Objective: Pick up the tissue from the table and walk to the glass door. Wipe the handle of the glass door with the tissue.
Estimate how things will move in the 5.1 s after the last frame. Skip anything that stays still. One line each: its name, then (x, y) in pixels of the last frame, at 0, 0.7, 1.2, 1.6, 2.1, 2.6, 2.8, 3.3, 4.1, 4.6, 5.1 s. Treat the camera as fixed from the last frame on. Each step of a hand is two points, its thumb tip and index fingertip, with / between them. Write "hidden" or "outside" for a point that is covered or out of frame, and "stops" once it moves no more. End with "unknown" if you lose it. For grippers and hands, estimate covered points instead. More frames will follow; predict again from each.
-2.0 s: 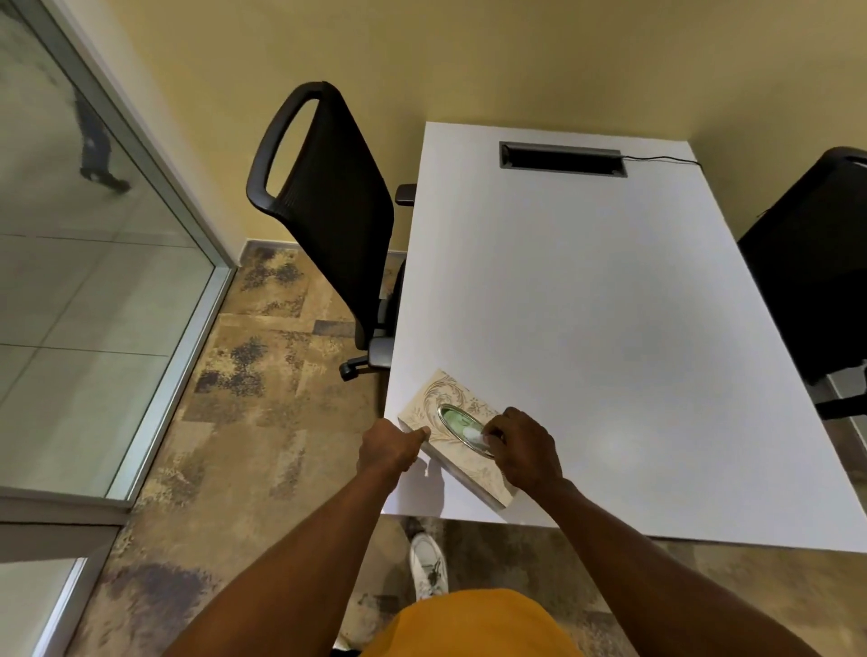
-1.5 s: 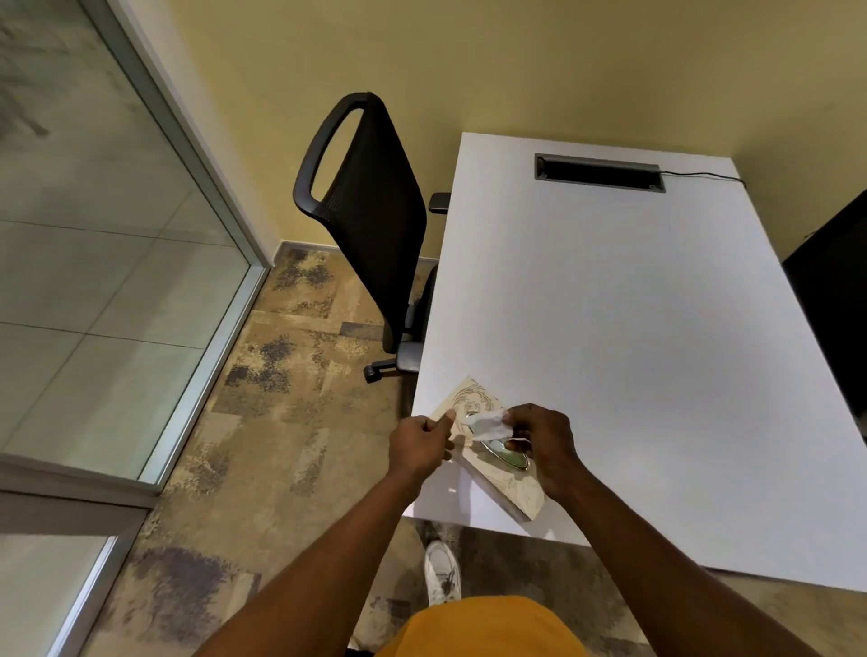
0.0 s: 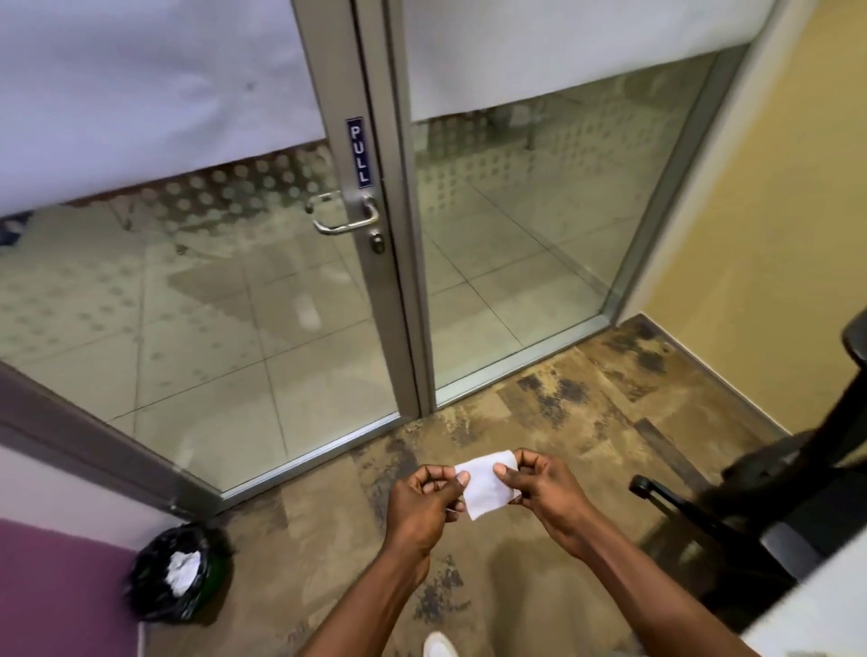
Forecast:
white paper tissue: (486, 484) (450, 311) (395, 190) (363, 217) (328, 230) (312, 230) (334, 229) (358, 225) (335, 263) (353, 261) (352, 269)
left hand: (462, 477)/(457, 479) (392, 368)/(390, 372) (320, 177)/(298, 171) (278, 155)/(231, 93) (265, 163)/(220, 98) (265, 165)/(220, 96) (265, 164)/(220, 97) (266, 159)/(221, 96) (284, 211)/(268, 200) (344, 274)/(338, 274) (329, 267)/(335, 265)
right hand: (494, 469)/(490, 469) (459, 304)/(450, 306) (402, 186)/(399, 195) (387, 235)/(369, 206) (352, 252)/(335, 220) (327, 244)/(319, 223) (353, 241)/(342, 223) (381, 242)/(364, 215) (339, 257)/(326, 252) (358, 244)/(347, 240) (373, 265)/(358, 258)

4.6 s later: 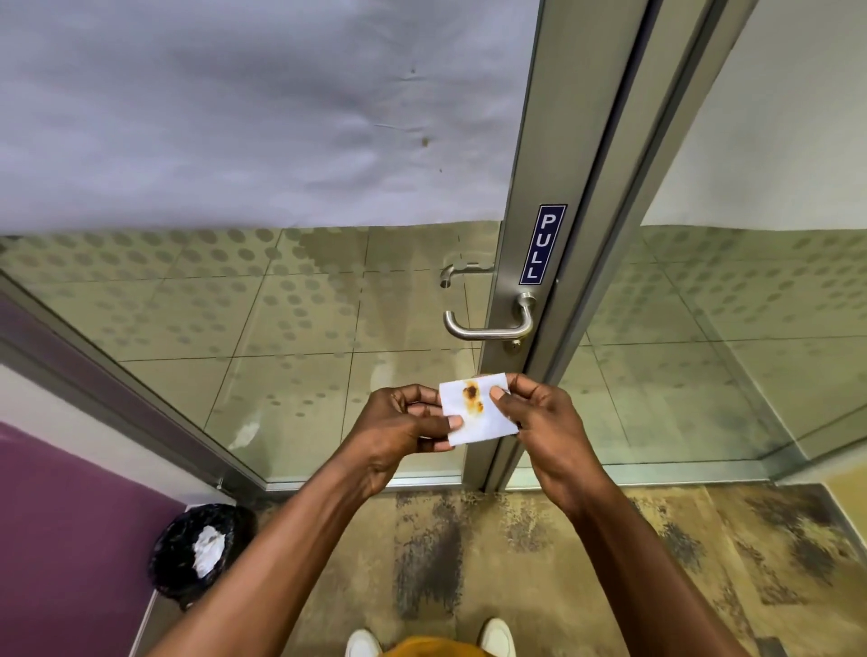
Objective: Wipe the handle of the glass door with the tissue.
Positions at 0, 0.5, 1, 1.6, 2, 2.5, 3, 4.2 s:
white paper tissue: (477, 409) (472, 424) (480, 432) (537, 302) (522, 311) (523, 311) hidden (523, 307)
left hand: (458, 428)/(450, 414) (441, 407)/(450, 409) (459, 435)/(456, 410) (442, 303)/(431, 289) (422, 271)/(420, 218) (412, 246)/(416, 186) (404, 264)/(413, 182) (397, 273)/(415, 181)
right hand: (492, 392)/(480, 379) (502, 427)/(486, 420) (492, 421)/(487, 412) (560, 309)/(557, 295) (552, 356)/(524, 313) (567, 341)/(525, 312) (515, 355)/(492, 315) (543, 331)/(515, 313)

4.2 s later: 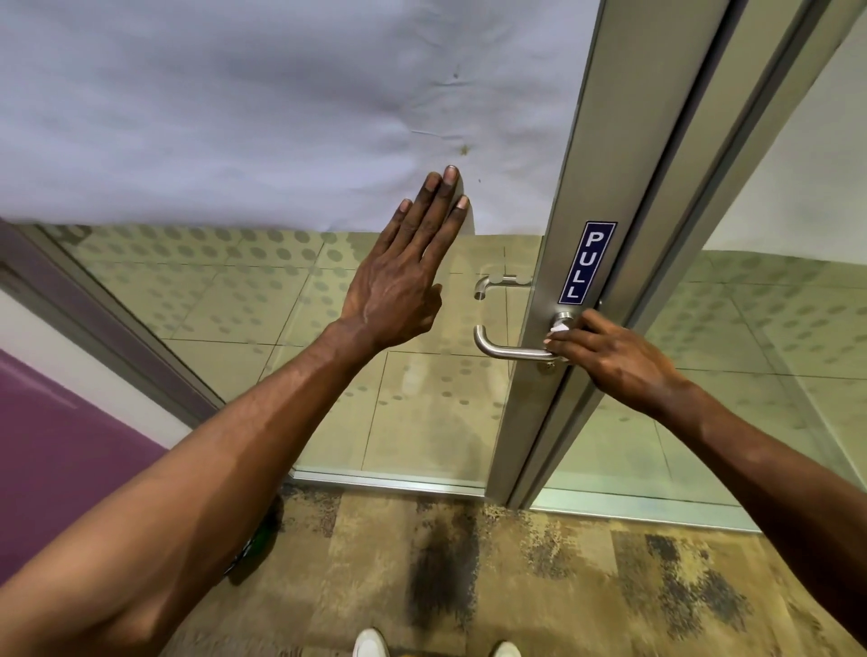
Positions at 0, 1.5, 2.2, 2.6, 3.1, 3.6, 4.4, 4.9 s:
white paper tissue: (559, 328) (500, 345) (568, 341) (541, 355) (475, 347) (477, 349) (568, 358) (524, 350)
left hand: (427, 284)/(452, 190) (433, 290)/(453, 192) (432, 290)/(453, 192) (433, 290)/(452, 193) (430, 291)/(452, 193) (431, 290)/(450, 193) (437, 297)/(452, 195) (446, 303)/(455, 199)
right hand: (580, 355)/(551, 333) (526, 381)/(508, 342) (570, 376)/(580, 340) (540, 379)/(549, 352) (468, 369)/(479, 341) (475, 372)/(481, 343) (570, 378)/(579, 344) (570, 404)/(543, 349)

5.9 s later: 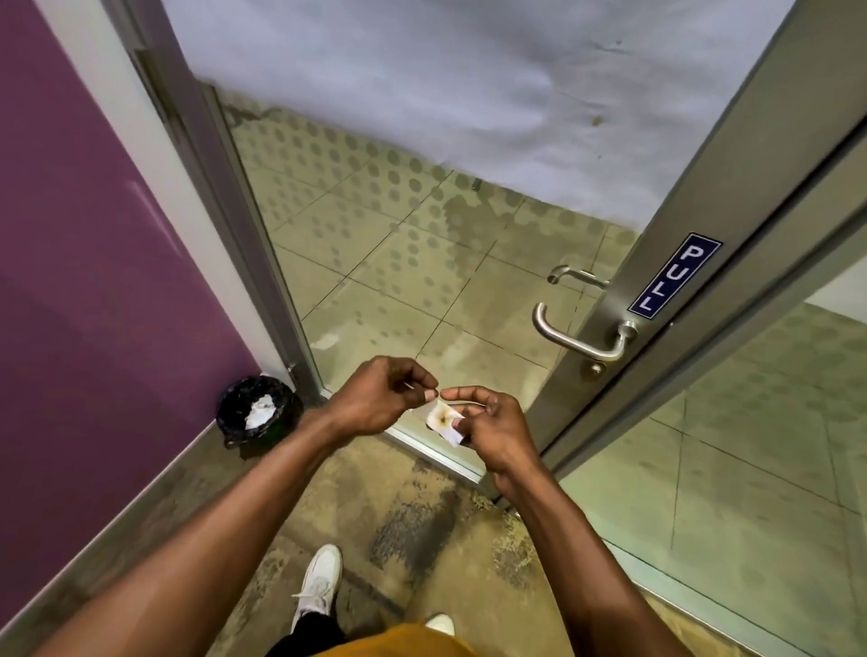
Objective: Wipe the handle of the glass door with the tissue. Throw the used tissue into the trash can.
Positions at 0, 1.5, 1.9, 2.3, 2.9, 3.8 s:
white paper tissue: (446, 421) (235, 371) (204, 372) (203, 351) (219, 363) (231, 385)
left hand: (430, 396)/(434, 390) (229, 369)/(223, 378) (202, 371)/(201, 387) (202, 345)/(215, 357) (213, 371)/(210, 365) (191, 425)/(186, 434)
right hand: (460, 430)/(443, 402) (243, 362)/(241, 349) (217, 363)/(206, 356) (210, 358)/(207, 338) (228, 359)/(230, 357) (232, 381)/(237, 379)

